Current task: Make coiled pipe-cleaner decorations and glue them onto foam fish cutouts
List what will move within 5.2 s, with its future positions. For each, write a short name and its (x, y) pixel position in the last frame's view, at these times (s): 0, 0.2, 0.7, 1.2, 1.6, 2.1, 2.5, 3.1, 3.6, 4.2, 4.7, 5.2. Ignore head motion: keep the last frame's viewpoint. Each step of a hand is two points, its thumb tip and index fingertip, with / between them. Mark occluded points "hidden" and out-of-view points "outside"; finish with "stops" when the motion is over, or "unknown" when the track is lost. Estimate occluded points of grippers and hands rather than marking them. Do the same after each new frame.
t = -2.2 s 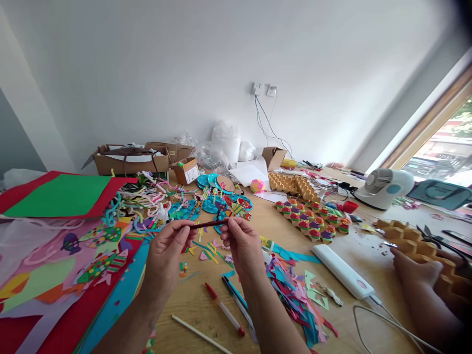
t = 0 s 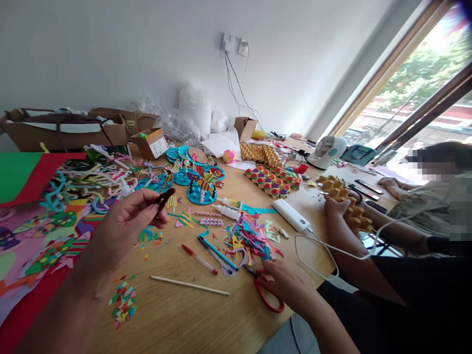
dark brown pipe cleaner: (165, 198) (167, 197) (168, 200) (144, 188) (143, 184) (154, 188) (161, 192) (170, 197) (168, 199) (162, 187) (189, 204) (194, 202)
dark brown pipe cleaner: hidden hidden hidden hidden hidden hidden hidden hidden hidden (151, 185) (176, 204) (173, 206)
red-handled scissors: (263, 286) (262, 285) (244, 262) (165, 207) (150, 201) (163, 201) (170, 188) (182, 173) (179, 171) (255, 262) (275, 283) (273, 276)
left hand: (163, 205)/(164, 205) (165, 206)/(164, 201) (161, 202)/(160, 204) (154, 193)/(157, 199) (154, 193)/(156, 191) (156, 193)/(158, 200) (163, 195)/(165, 204) (164, 207)/(166, 220) (158, 211)/(167, 210) (161, 200)/(161, 198) (183, 209)/(182, 213) (182, 209)/(185, 210)
right hand: (265, 276)/(266, 280) (264, 280)/(268, 285) (238, 276)/(239, 266) (180, 210)/(162, 226) (164, 212)/(149, 233) (171, 210)/(154, 234) (178, 202)/(157, 228) (195, 191)/(172, 217) (191, 194)/(176, 222) (250, 259)/(253, 264) (274, 278)/(274, 282) (216, 266)/(215, 268)

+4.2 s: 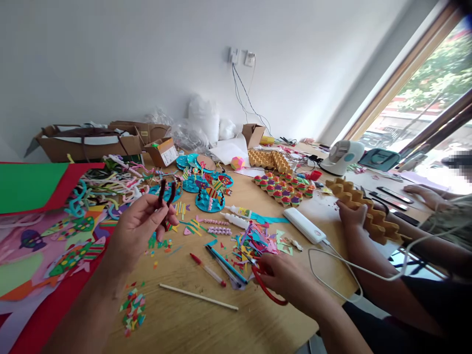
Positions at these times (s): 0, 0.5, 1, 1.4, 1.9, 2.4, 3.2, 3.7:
dark brown pipe cleaner: (171, 196) (197, 212) (201, 210) (206, 214) (205, 221) (206, 211) (182, 214) (174, 208)
dark brown pipe cleaner: (162, 194) (186, 213) (182, 215) (188, 220) (190, 224) (183, 239) (166, 263) (166, 263)
red-handled scissors: (264, 276) (286, 300) (283, 293) stops
left hand: (170, 209)/(170, 207) (191, 218)/(190, 221) (190, 217)/(193, 219) (197, 221)/(200, 224) (200, 222)/(205, 220) (178, 245)/(183, 245) (175, 208)/(176, 211) (160, 195)/(171, 201)
right hand: (259, 272)/(262, 277) (286, 293)/(286, 298) (224, 277)/(223, 279) (218, 274)/(218, 275) (199, 224)/(194, 224) (202, 206)/(200, 206) (185, 217)/(187, 227) (181, 210)/(186, 224)

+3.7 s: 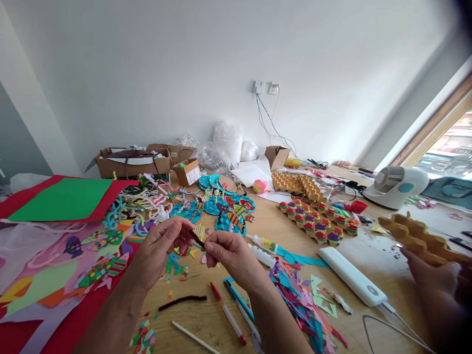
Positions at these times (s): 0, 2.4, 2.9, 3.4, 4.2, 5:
dark brown pipe cleaner: (197, 239) (161, 212) (162, 217) (215, 255) (232, 260) (196, 248)
thin wooden stick: (198, 338) (198, 338) (198, 338) (198, 338) (198, 338) (216, 242)
left hand: (185, 224)/(194, 230) (137, 212)/(129, 209) (139, 213)/(130, 211) (202, 238)/(198, 237) (221, 250)/(214, 250) (189, 227)/(187, 233)

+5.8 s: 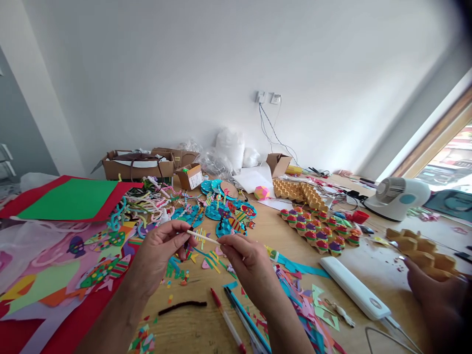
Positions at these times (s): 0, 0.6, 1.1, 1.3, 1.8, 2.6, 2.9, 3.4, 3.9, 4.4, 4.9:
dark brown pipe cleaner: (184, 247) (183, 254) (178, 276) (180, 276) (196, 276) (222, 224) (201, 211) (206, 243) (214, 266) (219, 266) (220, 266)
thin wooden stick: (215, 242) (217, 242) (216, 245) (216, 245) (250, 268) (231, 243) (222, 234) (260, 248) (243, 245) (246, 239) (249, 239)
left hand: (193, 234)/(192, 230) (193, 238)/(193, 231) (191, 238)/(192, 239) (192, 236)/(192, 237) (207, 240)/(204, 243) (209, 245)/(208, 246) (195, 235)/(190, 232) (207, 240)/(201, 243) (200, 243)/(200, 244) (202, 244)/(204, 246) (205, 245)/(212, 246)
right hand: (223, 246)/(214, 248) (225, 244)/(215, 245) (222, 248)/(214, 251) (220, 247)/(214, 247) (206, 252)/(197, 253) (220, 241)/(222, 248) (214, 247)/(208, 246) (210, 242)/(205, 246) (208, 244)/(205, 254) stops

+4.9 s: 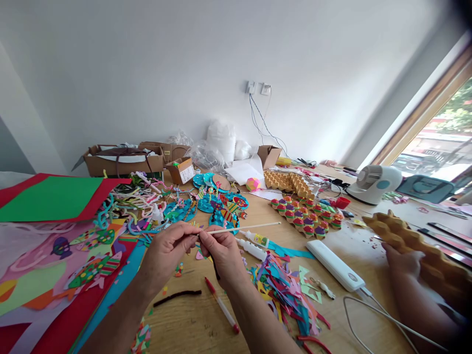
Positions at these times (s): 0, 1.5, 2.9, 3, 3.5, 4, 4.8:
dark brown pipe cleaner: (212, 256) (194, 211) (195, 237) (199, 243) (191, 230) (198, 233) (203, 225)
thin wooden stick: (240, 228) hidden (237, 228) (237, 229) (215, 210) (223, 199) (225, 203)
left hand: (197, 236)/(204, 236) (190, 231)/(187, 227) (197, 237)/(204, 231) (196, 236)/(204, 234) (184, 225)/(187, 226) (200, 235)/(199, 236) (199, 239)/(199, 240)
right hand: (201, 232)/(199, 242) (209, 230)/(203, 223) (203, 231)/(201, 242) (201, 232)/(200, 244) (198, 234)/(193, 252) (199, 237)/(205, 231) (207, 230)/(206, 224)

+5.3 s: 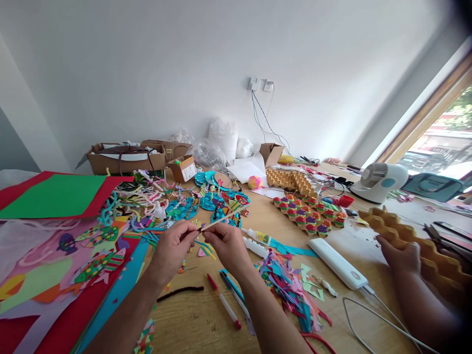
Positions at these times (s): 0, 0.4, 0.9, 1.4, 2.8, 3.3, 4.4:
dark brown pipe cleaner: (200, 233) (203, 230) (202, 232) (196, 230) (201, 232) (199, 231) (209, 239)
thin wooden stick: (224, 217) (237, 224) (237, 221) (222, 213) (223, 222) (222, 221) (205, 242)
left hand: (199, 232)/(201, 237) (196, 233)/(204, 230) (199, 233)/(207, 227) (192, 227)/(197, 229) (206, 235)/(205, 243) (199, 232)/(200, 237) (204, 240)/(209, 245)
right hand: (204, 233)/(201, 238) (203, 230)/(202, 238) (202, 230)/(203, 239) (201, 236)/(200, 245) (203, 234)/(202, 228) (205, 233)/(204, 237) (211, 238)/(211, 244)

